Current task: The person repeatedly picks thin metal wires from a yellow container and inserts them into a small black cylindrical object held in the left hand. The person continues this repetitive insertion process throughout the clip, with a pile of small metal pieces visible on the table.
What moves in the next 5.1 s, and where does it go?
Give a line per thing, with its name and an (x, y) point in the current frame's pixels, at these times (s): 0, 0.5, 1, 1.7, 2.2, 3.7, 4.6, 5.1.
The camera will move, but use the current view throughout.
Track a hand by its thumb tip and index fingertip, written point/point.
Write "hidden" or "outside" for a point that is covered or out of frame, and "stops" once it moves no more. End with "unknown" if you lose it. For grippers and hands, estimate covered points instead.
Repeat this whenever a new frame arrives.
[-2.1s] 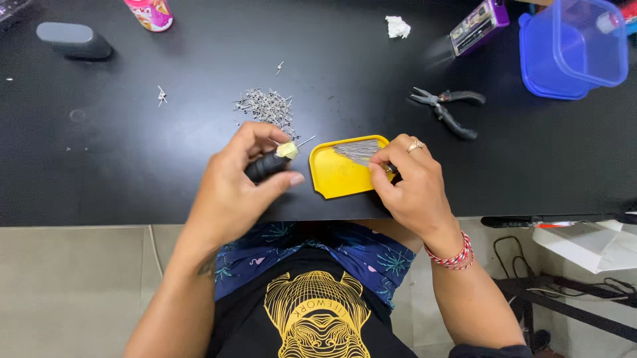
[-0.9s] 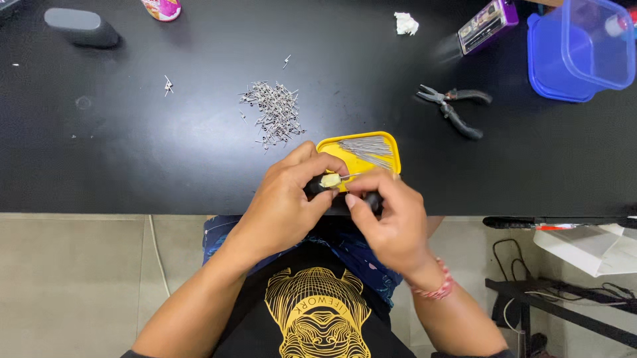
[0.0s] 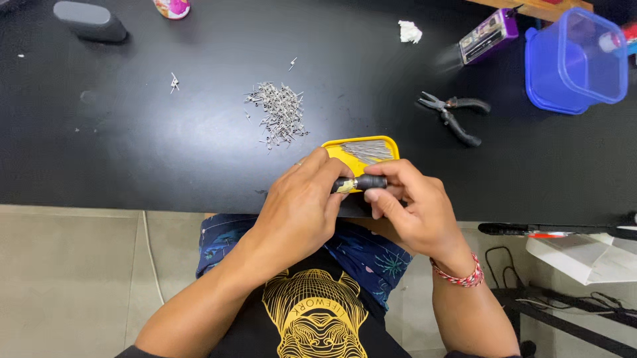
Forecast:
black tool with yellow tip and metal pin: (339, 185) (341, 177) (347, 179) (323, 166) (267, 149) (329, 184) (346, 191) (352, 185)
black cylindrical twisting tool: (373, 182) (371, 176) (368, 178) (430, 154) (396, 172) (386, 180) (372, 189) (373, 186)
left hand: (338, 194)/(347, 178) (338, 184)/(353, 171) (342, 178)/(359, 167) (338, 176)/(340, 154) (289, 151)/(281, 140) (337, 192)/(349, 178) (343, 201)/(356, 179) (343, 186)/(361, 174)
right hand: (374, 191)/(371, 177) (373, 180)/(373, 179) (374, 170)/(377, 185) (419, 160)/(427, 145) (383, 162)/(383, 161) (384, 192)/(386, 177) (382, 185)/(381, 194) (379, 170)/(376, 190)

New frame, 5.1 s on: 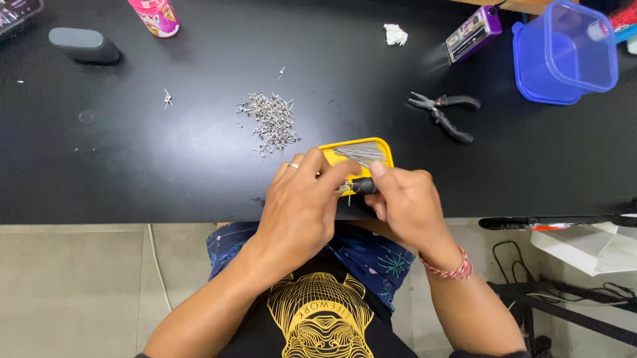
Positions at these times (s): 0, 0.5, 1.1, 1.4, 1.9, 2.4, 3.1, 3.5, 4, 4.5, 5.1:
black tool with yellow tip and metal pin: (343, 186) (339, 184) (316, 175) (260, 150) (293, 171) (326, 187) (319, 191) (317, 183) (325, 187) (330, 189) (337, 180)
black cylindrical twisting tool: (365, 186) (364, 181) (408, 157) (401, 170) (396, 176) (391, 212) (378, 213) (373, 177) (372, 178) (362, 185) (365, 177)
thin metal wire: (349, 198) (350, 180) hidden hidden hidden hidden hidden hidden hidden hidden hidden
thin metal wire: hidden hidden hidden hidden hidden (358, 195) (345, 191) (346, 192) (347, 194) (347, 187) (349, 177)
left hand: (335, 187)/(352, 175) (337, 183)/(356, 173) (334, 182)/(332, 160) (283, 160)/(267, 154) (315, 182)/(312, 154) (329, 195)/(349, 178) (339, 201)/(340, 181) (324, 190)/(337, 173) (329, 196)/(341, 180) (332, 198)/(339, 187) (331, 185)/(352, 171)
right hand: (370, 170)/(369, 189) (376, 167)/(371, 200) (398, 167)/(402, 148) (381, 161)/(380, 160) (377, 164)/(379, 167) (370, 199)/(367, 205) (359, 205)/(345, 194) (372, 190)/(370, 172) (374, 182)/(363, 185) (361, 196)/(359, 175) (363, 176)/(366, 181)

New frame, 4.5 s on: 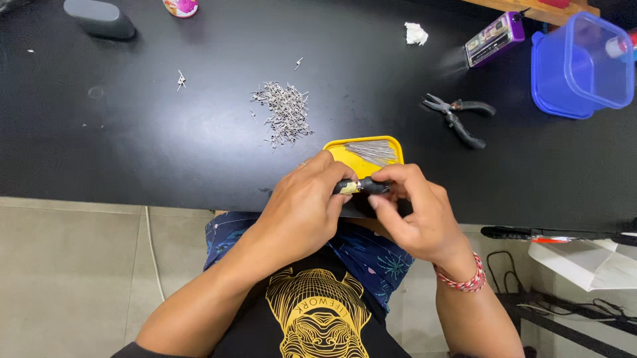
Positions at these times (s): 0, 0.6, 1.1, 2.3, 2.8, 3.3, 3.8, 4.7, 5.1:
black tool with yellow tip and metal pin: (342, 187) (351, 179) (354, 180) (260, 153) (312, 174) (336, 185) (330, 184) (337, 189) (346, 189)
black cylindrical twisting tool: (375, 186) (378, 177) (375, 181) (455, 169) (402, 169) (402, 207) (396, 211) (375, 190) (370, 187)
thin metal wire: hidden hidden hidden hidden hidden (366, 199) (358, 186) (356, 206) (358, 203)
left hand: (344, 197)/(351, 185) (345, 183)/(367, 171) (346, 183)/(365, 170) (278, 152)/(267, 155) (331, 185)/(326, 163) (338, 191)/(360, 176) (342, 199)/(351, 178) (343, 197)/(351, 183) (343, 196)/(357, 176)
right hand: (373, 196)/(373, 175) (377, 176)/(378, 181) (382, 169)/(378, 182) (444, 172)/(453, 163) (388, 162)/(388, 162) (379, 198)/(384, 207) (371, 201)/(359, 195) (375, 194)/(370, 191) (380, 183)/(379, 197)

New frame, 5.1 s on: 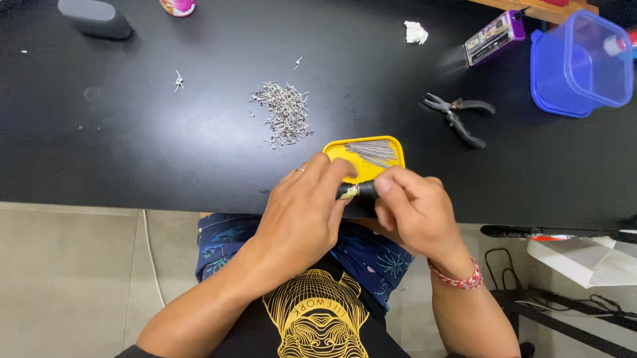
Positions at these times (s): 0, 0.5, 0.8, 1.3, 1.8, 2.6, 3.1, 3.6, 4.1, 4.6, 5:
black tool with yellow tip and metal pin: (344, 191) (354, 189) (346, 180) (347, 180) (286, 141) (341, 182) (339, 184) (325, 181) (337, 187) (346, 188) (349, 180)
black cylindrical twisting tool: (368, 189) (375, 188) (375, 178) (378, 179) (427, 172) (414, 206) (401, 217) (383, 183) (380, 182) (377, 184) (375, 179)
thin metal wire: (356, 204) (358, 200) (356, 170) hidden hidden hidden hidden hidden hidden hidden hidden
thin metal wire: hidden hidden hidden hidden hidden (377, 194) (368, 190) (364, 189) (361, 189) hidden hidden
left hand: (341, 198)/(355, 178) (341, 191)/(359, 175) (338, 184)/(353, 173) (342, 183)/(353, 171) (309, 159)/(290, 151) (341, 190)/(362, 172) (348, 197)/(360, 178) (335, 189)/(348, 173) (344, 194)/(354, 181) (342, 198)/(353, 179) (341, 186)/(355, 173)
right hand: (378, 185)/(377, 199) (380, 170)/(379, 200) (372, 187)/(377, 173) (374, 180)/(375, 177) (404, 160)/(403, 158) (389, 189)/(392, 193) (380, 201)/(372, 198) (383, 194)/(381, 178) (378, 186)/(368, 191) (379, 189)/(376, 185) (374, 189)/(379, 175)

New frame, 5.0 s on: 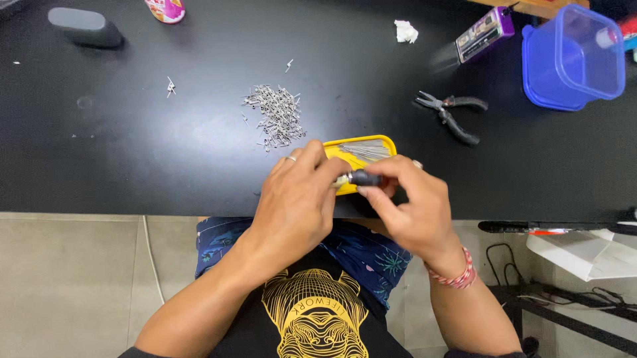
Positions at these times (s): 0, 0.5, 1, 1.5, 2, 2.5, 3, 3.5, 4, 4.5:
black tool with yellow tip and metal pin: (340, 180) (337, 178) (338, 178) (260, 148) (241, 159) (245, 164) (318, 186) (329, 192) (318, 189) (315, 190)
black cylindrical twisting tool: (366, 178) (367, 177) (374, 178) (434, 159) (436, 166) (396, 173) (397, 199) (386, 212) (372, 209) (366, 183)
thin metal wire: hidden hidden hidden hidden hidden hidden hidden (355, 203) (344, 189) (341, 190)
left hand: (333, 185)/(347, 173) (332, 185)/(351, 169) (337, 185)/(345, 168) (274, 158)/(255, 155) (256, 148)/(260, 152) (264, 161)/(262, 149) (326, 194)/(341, 173) (333, 196)/(357, 185) (337, 195)/(347, 178) (324, 197)/(333, 182)
right hand: (366, 188)/(370, 174) (370, 181)/(372, 182) (372, 175)/(367, 174) (426, 160)/(436, 153) (418, 163)/(424, 156) (379, 162)/(381, 165) (369, 185)/(373, 193) (358, 200)/(359, 202) (347, 191)/(346, 190) (366, 191)/(359, 180)

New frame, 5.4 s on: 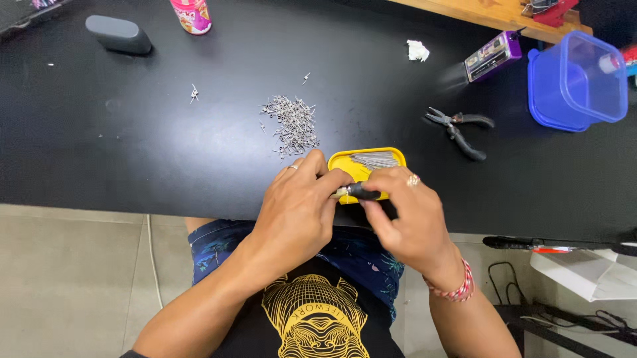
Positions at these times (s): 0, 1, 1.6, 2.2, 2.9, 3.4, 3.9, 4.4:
black tool with yellow tip and metal pin: (339, 192) (341, 183) (260, 145) (343, 189) (333, 193) (331, 186) (339, 190) (344, 185)
black cylindrical twisting tool: (365, 190) (373, 184) (405, 177) (407, 208) (388, 214) (385, 182) (372, 190) (371, 184)
thin metal wire: hidden hidden hidden (373, 199) (360, 193) (359, 198) (358, 202) (353, 194)
left hand: (331, 193)/(349, 182) (334, 189)/(347, 176) (277, 157)/(250, 151) (345, 199)/(362, 181) (353, 202)/(357, 185) (336, 192)/(349, 179) (340, 199)/(349, 186) (336, 187)/(352, 179)
right hand: (361, 202)/(367, 186) (367, 187)/(367, 183) (392, 172)/(393, 168) (386, 196)/(390, 200) (366, 200)/(360, 197) (381, 191)/(381, 179) (371, 201)/(372, 180) (364, 190)/(368, 174)

